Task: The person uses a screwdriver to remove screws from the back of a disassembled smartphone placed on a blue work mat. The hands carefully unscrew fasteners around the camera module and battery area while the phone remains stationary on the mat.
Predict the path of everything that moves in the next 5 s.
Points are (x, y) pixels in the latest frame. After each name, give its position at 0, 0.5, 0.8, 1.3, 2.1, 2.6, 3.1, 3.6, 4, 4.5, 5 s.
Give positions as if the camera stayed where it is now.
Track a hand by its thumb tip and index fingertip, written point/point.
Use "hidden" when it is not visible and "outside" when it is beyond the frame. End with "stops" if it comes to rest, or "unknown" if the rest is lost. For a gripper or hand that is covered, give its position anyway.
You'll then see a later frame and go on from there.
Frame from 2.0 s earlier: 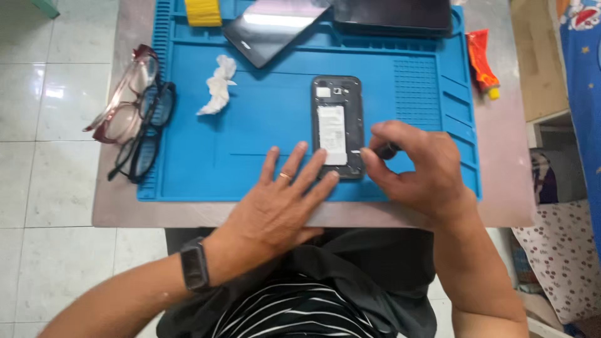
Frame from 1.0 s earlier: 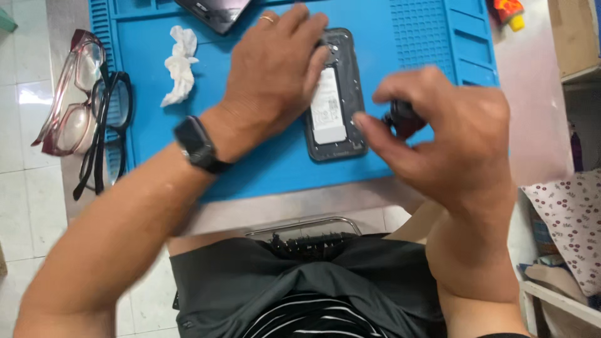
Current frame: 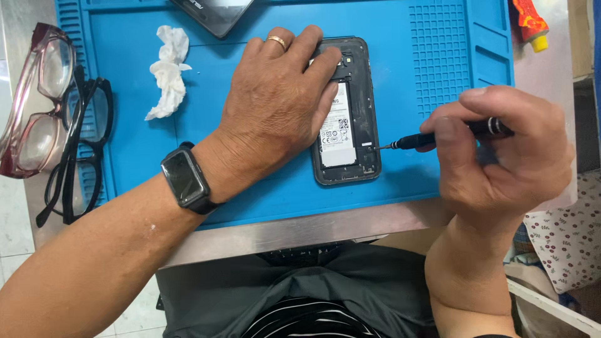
black precision screwdriver: (432, 139) (431, 140) (426, 145) (426, 144) (431, 152) (399, 148) (412, 147) (410, 145) (392, 138) (415, 122) (428, 122)
left hand: (335, 85)/(326, 59) (334, 87)/(330, 58) (335, 85)/(329, 60) (333, 86)/(330, 60) (334, 82)/(322, 64) (334, 84)/(317, 72) (335, 86)/(316, 72) (322, 81)/(312, 64) (326, 83)/(326, 56) (340, 79)/(330, 55) (336, 82)/(324, 52)
right hand: (448, 109)/(473, 99) (447, 110)/(470, 98) (435, 122)/(462, 115) (438, 119)/(457, 114) (403, 136)/(424, 109) (403, 155)/(376, 105) (405, 147)/(396, 114) (408, 145)/(370, 93) (379, 143)/(346, 95) (387, 133)/(387, 67) (395, 99)/(419, 75)

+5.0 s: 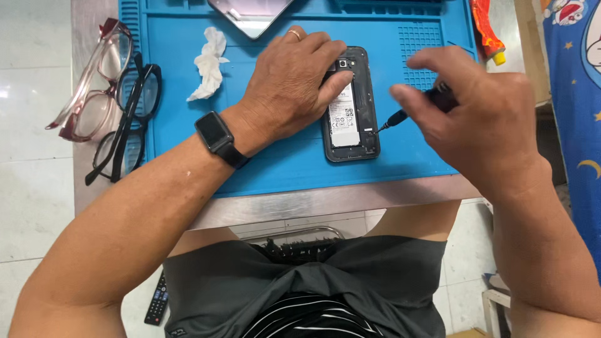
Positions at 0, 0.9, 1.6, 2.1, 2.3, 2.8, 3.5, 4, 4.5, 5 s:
black precision screwdriver: (423, 103) (401, 114) (410, 117) (421, 110) (418, 114) (403, 121) (412, 114) (416, 117) (422, 114) (412, 86)
right hand: (396, 87)/(415, 67) (410, 116)/(377, 85) (416, 114)/(399, 73) (400, 100)/(415, 67) (406, 105)/(404, 78) (407, 107)/(389, 89) (392, 104)/(398, 77) (401, 107)/(404, 75) (400, 98)/(416, 74) (417, 61)/(437, 35)

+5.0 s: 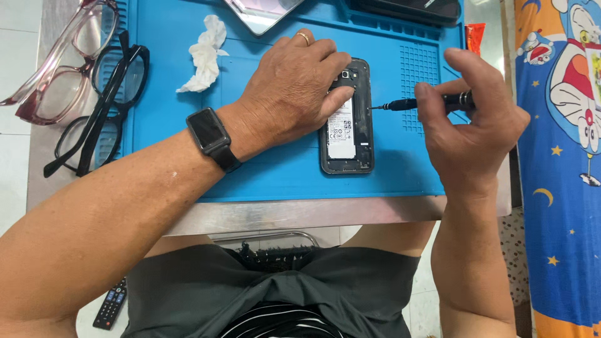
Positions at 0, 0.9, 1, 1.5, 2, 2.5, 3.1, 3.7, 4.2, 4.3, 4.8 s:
black precision screwdriver: (418, 103) (408, 88) (413, 84) (409, 91) (415, 87) (417, 93) (416, 74) (409, 82) (411, 76) (413, 76) (416, 74)
left hand: (350, 92)/(340, 68) (348, 96)/(339, 70) (350, 97)/(338, 69) (348, 97)/(336, 71) (347, 96)/(343, 63) (351, 93)/(343, 62) (347, 90)/(346, 63) (349, 94)/(347, 60) (329, 57)/(334, 53) (327, 63)/(321, 50) (331, 64)/(317, 61)
right hand: (425, 80)/(450, 58) (408, 88)/(391, 55) (393, 64)/(405, 51) (415, 94)/(398, 45) (416, 69)/(432, 30) (415, 91)/(435, 38) (409, 64)/(402, 23) (409, 48)/(410, 37) (423, 75)/(406, 35) (418, 50)/(414, 29) (410, 54)/(424, 15)

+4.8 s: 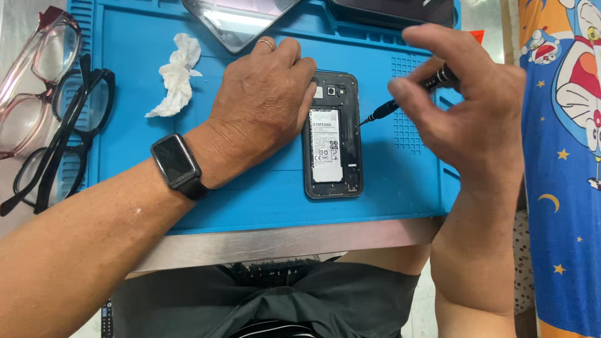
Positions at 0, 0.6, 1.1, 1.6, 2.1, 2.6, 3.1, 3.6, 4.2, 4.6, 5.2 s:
black precision screwdriver: (404, 99) (407, 102) (403, 104) (406, 105) (408, 101) (408, 102) (416, 70) (402, 72) (402, 73) (400, 72) (383, 46)
right hand: (398, 76)/(411, 36) (400, 74)/(410, 44) (399, 74)/(404, 49) (401, 112)/(384, 72) (391, 81)/(411, 42) (401, 98)/(406, 42) (423, 42)/(434, 15) (404, 51)/(411, 22) (405, 52)/(412, 27) (402, 54)/(401, 37) (377, 28)/outside

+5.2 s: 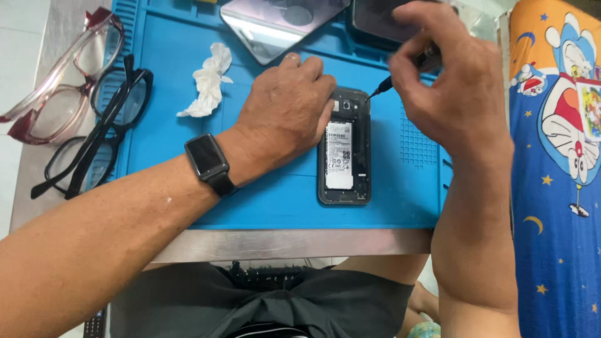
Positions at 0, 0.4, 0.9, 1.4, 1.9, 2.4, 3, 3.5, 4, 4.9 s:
black precision screwdriver: (404, 71) (407, 73) (409, 79) (408, 82) (404, 76) (424, 52) (411, 84) (414, 80) (418, 79) (416, 73)
left hand: (333, 105)/(319, 98) (334, 105)/(320, 97) (333, 104)/(317, 99) (333, 104)/(320, 98) (332, 102)/(319, 97) (332, 96)/(323, 87) (336, 109)/(332, 96) stops
right hand: (399, 55)/(399, 22) (382, 54)/(400, 16) (414, 53)/(416, 47) (413, 86)/(398, 37) (403, 71)/(398, 24) (401, 46)/outside (416, 62)/outside (408, 66)/(427, 3) (407, 70)/(424, 12) (414, 61)/(406, 34)

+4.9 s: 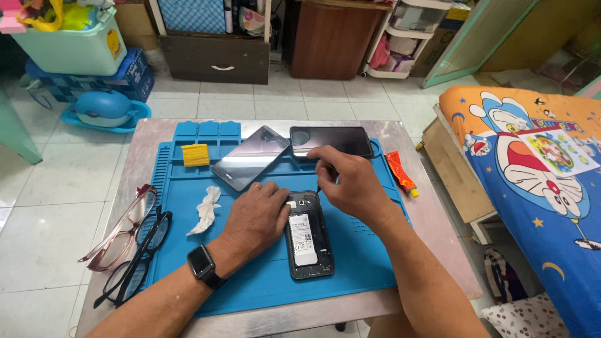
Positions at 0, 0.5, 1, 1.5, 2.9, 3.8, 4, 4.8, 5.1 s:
right hand: (322, 169)/(309, 158) (320, 183)/(296, 160) (316, 171)/(312, 151) (323, 176)/(308, 147) (322, 169)/(314, 157) (320, 181)/(307, 146) (317, 171)/(320, 155) (318, 174)/(316, 149) (328, 178)/(312, 161)

